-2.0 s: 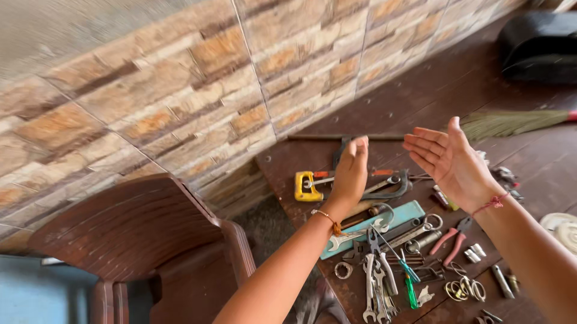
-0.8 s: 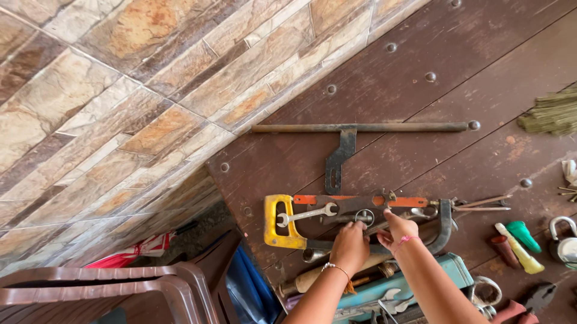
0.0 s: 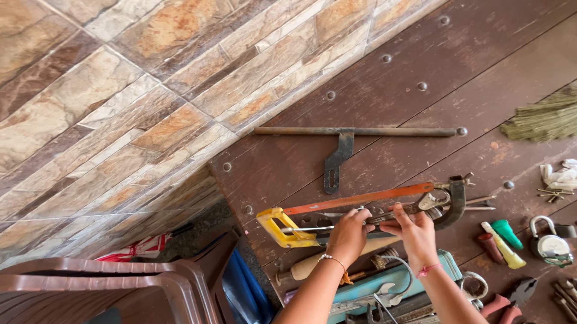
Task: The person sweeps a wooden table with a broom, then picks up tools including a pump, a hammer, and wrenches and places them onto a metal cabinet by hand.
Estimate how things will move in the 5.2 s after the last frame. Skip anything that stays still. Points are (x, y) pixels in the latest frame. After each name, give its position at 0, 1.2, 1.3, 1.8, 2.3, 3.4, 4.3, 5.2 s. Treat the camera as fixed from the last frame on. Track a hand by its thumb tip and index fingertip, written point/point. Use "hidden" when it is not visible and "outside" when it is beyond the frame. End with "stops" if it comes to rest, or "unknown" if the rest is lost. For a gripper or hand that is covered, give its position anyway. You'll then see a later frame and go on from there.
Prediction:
hacksaw with yellow handle and orange blade: (362, 215) (361, 203) (358, 201) (370, 168) (355, 159) outside stops
long double-ended ring spanner: (382, 217) (374, 216) (372, 216) (374, 224) (374, 224) (384, 244) outside hidden
small silver open-ended wrench: (308, 229) (308, 203) (307, 202) (307, 211) (307, 225) (307, 225) (307, 225) hidden
left hand: (369, 225)/(369, 218) (344, 228)/(346, 218) (339, 224)/(342, 213) (342, 203)/(346, 189) (334, 190)/(340, 179) (354, 256)/(353, 236) outside unknown
right hand: (399, 204)/(393, 207) (377, 232)/(385, 220) (383, 235)/(383, 213) (402, 203)/(395, 191) (385, 184)/(382, 172) (404, 245)/(407, 240) unknown

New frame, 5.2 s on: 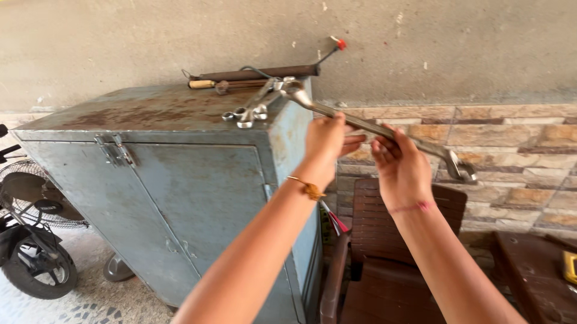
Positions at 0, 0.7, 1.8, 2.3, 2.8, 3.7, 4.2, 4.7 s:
long double-ended ring spanner: (379, 131) (280, 60) (293, 110) (286, 108) (276, 105) (251, 89) (251, 89) hidden
left hand: (342, 116)/(353, 128) (254, 55)/(255, 59) (297, 102)/(290, 109) (290, 103)/(283, 111) (281, 96)/(276, 103) (258, 34)/(265, 26) (297, 10)/outside (446, 30)/(480, 19)
right hand: (401, 133)/(387, 130) (302, 36)/(290, 50) (296, 89)/(310, 97) (289, 89)/(305, 93) (283, 90)/(297, 91) (298, 27)/(315, 27) outside/(425, 3) outside

